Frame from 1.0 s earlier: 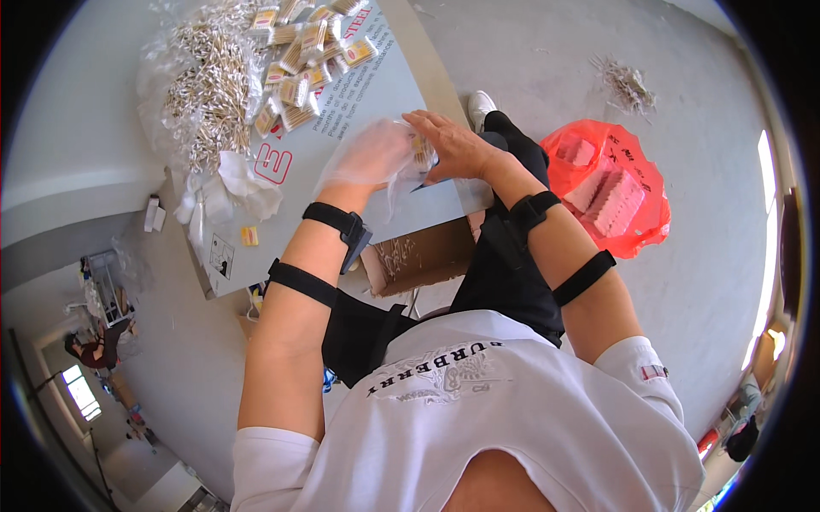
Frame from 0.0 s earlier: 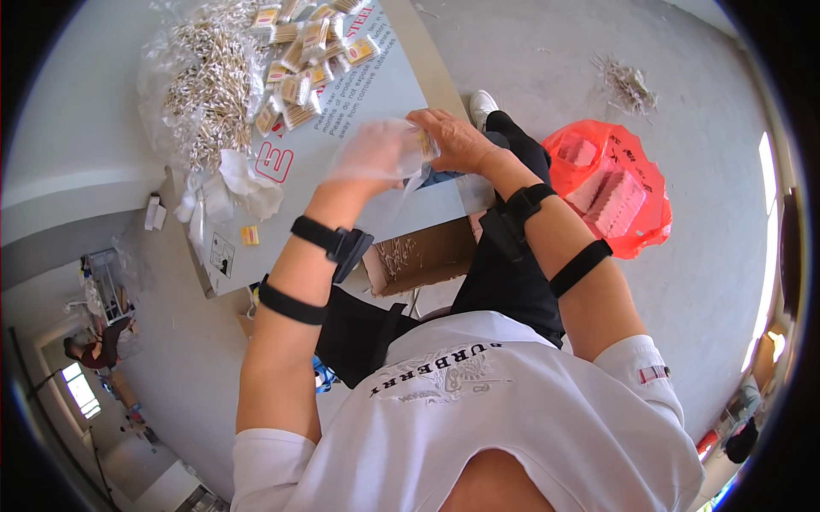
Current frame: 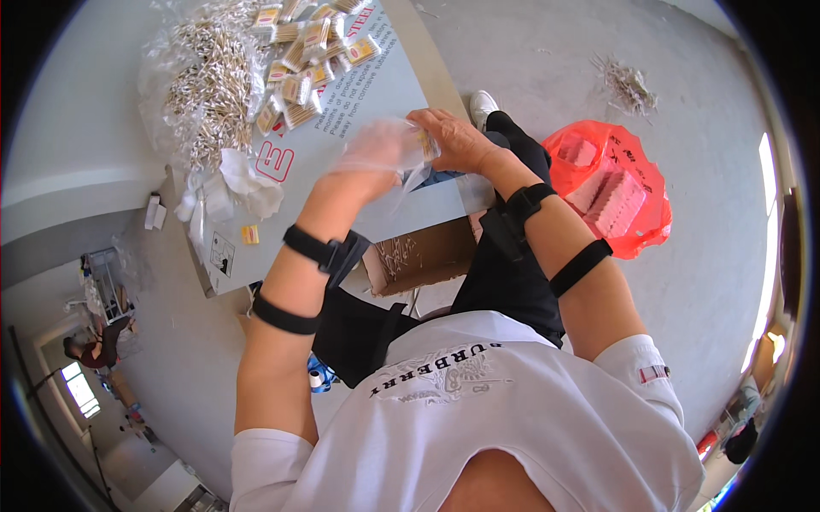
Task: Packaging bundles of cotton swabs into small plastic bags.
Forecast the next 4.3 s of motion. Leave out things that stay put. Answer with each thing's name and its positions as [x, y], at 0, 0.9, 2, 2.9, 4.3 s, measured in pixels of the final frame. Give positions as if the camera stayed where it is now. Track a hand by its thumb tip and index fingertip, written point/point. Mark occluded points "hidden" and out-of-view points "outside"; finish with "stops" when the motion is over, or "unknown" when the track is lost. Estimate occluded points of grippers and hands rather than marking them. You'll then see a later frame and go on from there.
clear zip bag with cotton swab packs: [388, 154] [365, 163] [361, 164] [393, 127] [400, 158]
left hand: [397, 158]/[402, 148] [328, 146]/[328, 132] [329, 139]/[325, 126] [385, 155]/[381, 147] [413, 184]/[404, 158]
right hand: [438, 159]/[414, 117] [396, 164]/[389, 160] [391, 154]/[392, 160] [428, 150]/[421, 128] [416, 182]/[396, 143]

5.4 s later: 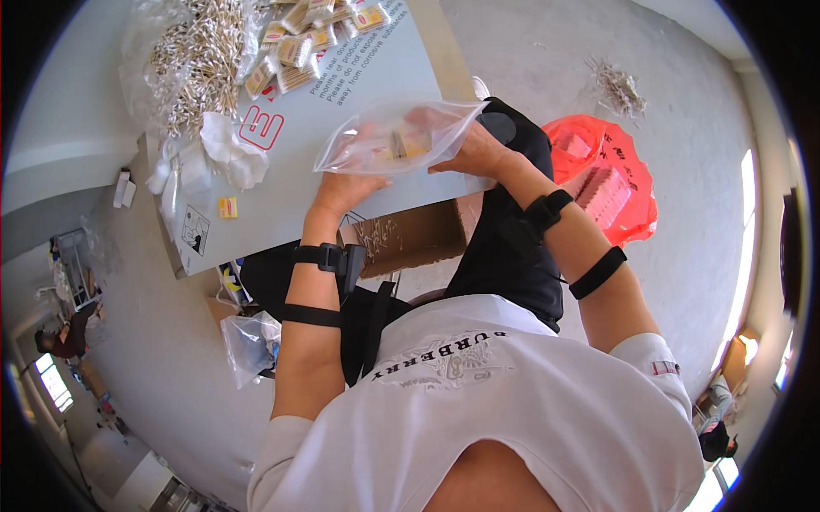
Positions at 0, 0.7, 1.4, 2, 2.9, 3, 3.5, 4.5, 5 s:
clear zip bag with cotton swab packs: [398, 141] [397, 125] [424, 115] [406, 96] [365, 122] [377, 115] [382, 133] [388, 159] [368, 137]
left hand: [386, 188]/[372, 124] [346, 137]/[337, 124] [384, 134]/[387, 135] [357, 98]/[365, 92] [351, 105]/[337, 102] [378, 84]/[365, 82] [387, 127]/[354, 127] [380, 157]/[387, 155] [304, 102]/[314, 99]
right hand: [437, 174]/[412, 114] [475, 95]/[485, 89] [453, 86]/[471, 86] [512, 52]/[502, 65] [408, 131]/[412, 92] [435, 117]/[445, 86] [401, 53]/[427, 27] [425, 128]/[443, 129] [435, 140]/[465, 143]

